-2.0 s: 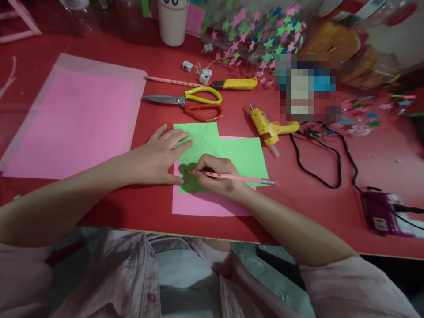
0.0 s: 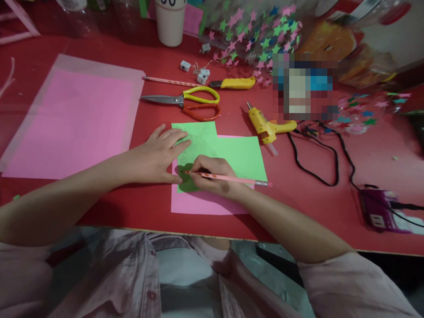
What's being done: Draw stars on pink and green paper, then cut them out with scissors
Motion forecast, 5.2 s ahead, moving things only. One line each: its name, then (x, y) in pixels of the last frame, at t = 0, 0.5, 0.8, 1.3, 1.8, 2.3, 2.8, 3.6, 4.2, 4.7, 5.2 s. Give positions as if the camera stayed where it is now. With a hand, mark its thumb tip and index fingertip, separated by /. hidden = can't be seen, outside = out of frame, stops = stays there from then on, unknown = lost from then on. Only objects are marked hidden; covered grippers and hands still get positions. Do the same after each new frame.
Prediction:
pink pencil with metal eraser cap: (228, 178) (233, 181) (236, 180) (234, 185) (231, 187) (229, 184) (246, 174) (238, 171) (240, 169) stops
right hand: (192, 175)/(196, 176) (198, 174)/(202, 175) (199, 173)/(204, 175) (197, 176)/(201, 180) (194, 179)/(199, 184) (194, 178)/(198, 181) (204, 166)/(206, 164) (202, 170)/(204, 174) (202, 165)/(204, 169) (206, 169)/(209, 171) (207, 170)/(210, 172)

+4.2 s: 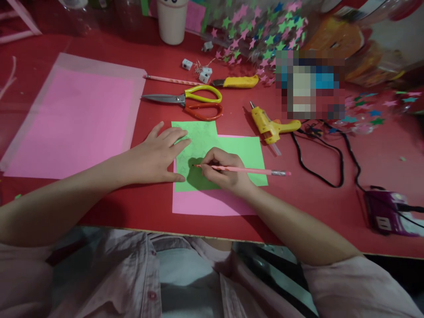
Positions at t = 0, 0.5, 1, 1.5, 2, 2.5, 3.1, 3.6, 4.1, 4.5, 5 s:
pink pencil with metal eraser cap: (242, 170) (246, 170) (246, 170) (243, 173) (240, 176) (244, 175) (246, 176) (241, 181) (252, 163) (246, 177) (247, 174)
right hand: (203, 166)/(206, 169) (207, 169)/(211, 171) (209, 171)/(212, 172) (204, 171)/(207, 173) (201, 172)/(203, 174) (206, 170)/(208, 172) (207, 171)/(208, 173) (204, 175)/(204, 178) (207, 155)/(211, 164) (205, 170)/(206, 171) (207, 168)/(208, 169)

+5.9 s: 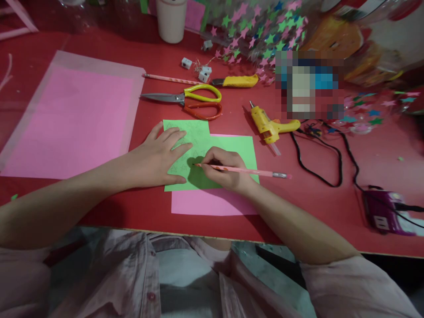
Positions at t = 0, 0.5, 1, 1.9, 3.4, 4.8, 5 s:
pink pencil with metal eraser cap: (244, 170) (243, 170) (248, 170) (243, 172) (247, 174) (253, 171) (245, 177)
right hand: (204, 165)/(207, 169) (203, 164)/(208, 167) (208, 168)/(212, 169) (204, 167)/(208, 171) (208, 165)/(211, 169) (207, 160)/(212, 160) (203, 169)/(205, 169)

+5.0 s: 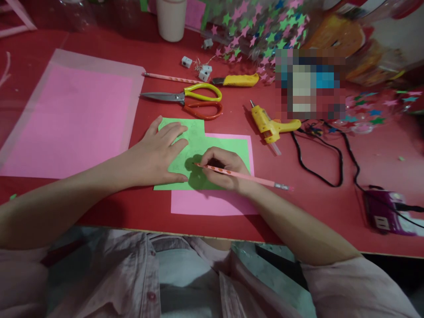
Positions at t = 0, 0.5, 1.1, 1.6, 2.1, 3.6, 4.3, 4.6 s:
pink pencil with metal eraser cap: (245, 177) (247, 169) (246, 169) (245, 168) (249, 169) (242, 174) (249, 174) (249, 176)
right hand: (203, 169)/(205, 169) (206, 167)/(210, 170) (204, 165)/(209, 167) (205, 162)/(211, 165) (208, 164)/(214, 166) (203, 167)/(207, 170) (209, 165)/(215, 168) (208, 166)/(214, 170)

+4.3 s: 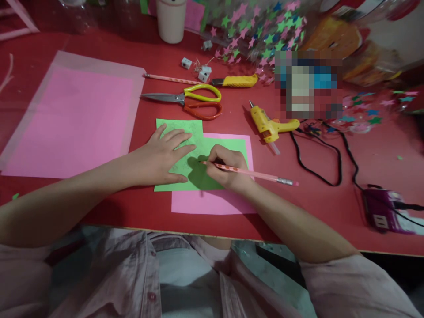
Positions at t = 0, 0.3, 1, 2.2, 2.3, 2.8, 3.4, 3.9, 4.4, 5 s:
pink pencil with metal eraser cap: (249, 173) (249, 175) (245, 179) (225, 150) (235, 146) (238, 146) (227, 148) (262, 137) (259, 144) (220, 158)
notched green paper sheet: (201, 157) (201, 157) hidden (197, 160) (199, 160) (198, 195) (198, 197) (202, 186) (171, 139) (174, 173)
square pink paper sheet: (213, 200) (213, 200) (213, 200) (213, 200) (213, 200) (213, 200) (225, 163) (224, 108) (218, 172) (221, 177)
right hand: (209, 165)/(215, 167) (209, 166)/(214, 169) (206, 171)/(209, 174) (217, 138)/(214, 132) (222, 134)/(220, 128) (224, 144)/(225, 136) (213, 152)/(217, 136) (252, 106)/(257, 107) (235, 132)/(236, 129) (218, 135)/(208, 142)

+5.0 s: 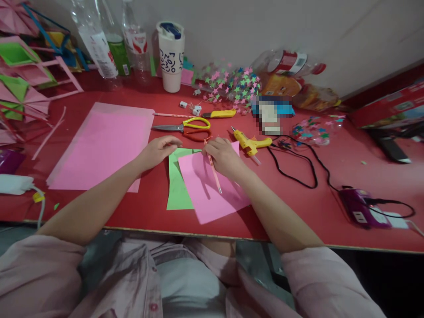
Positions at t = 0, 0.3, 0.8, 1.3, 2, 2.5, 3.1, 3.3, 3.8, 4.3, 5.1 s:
pink pencil with metal eraser cap: (214, 170) (213, 172) (242, 145) (226, 162) (225, 164) (226, 165) (226, 164) (227, 164) (230, 163) (229, 164) (224, 168)
square pink paper sheet: (215, 183) (215, 184) (225, 191) stops
left hand: (176, 146)/(182, 145) (172, 149)/(181, 147) (191, 173)/(193, 168) (203, 194)/(198, 178) (206, 198)/(202, 182) (206, 199)/(203, 182) (206, 196)/(198, 180) (206, 197)/(202, 183) (206, 199)/(202, 183) (205, 199)/(202, 183) (205, 195)/(200, 180)
right hand: (210, 153)/(203, 158) (211, 155)/(203, 158) (217, 139)/(213, 146) (199, 164)/(200, 162) (196, 167)/(201, 169) (197, 168)/(202, 168) (196, 162)/(202, 165) (197, 164)/(202, 165) (200, 166)/(206, 166) (198, 167)/(205, 167) (194, 167)/(198, 169)

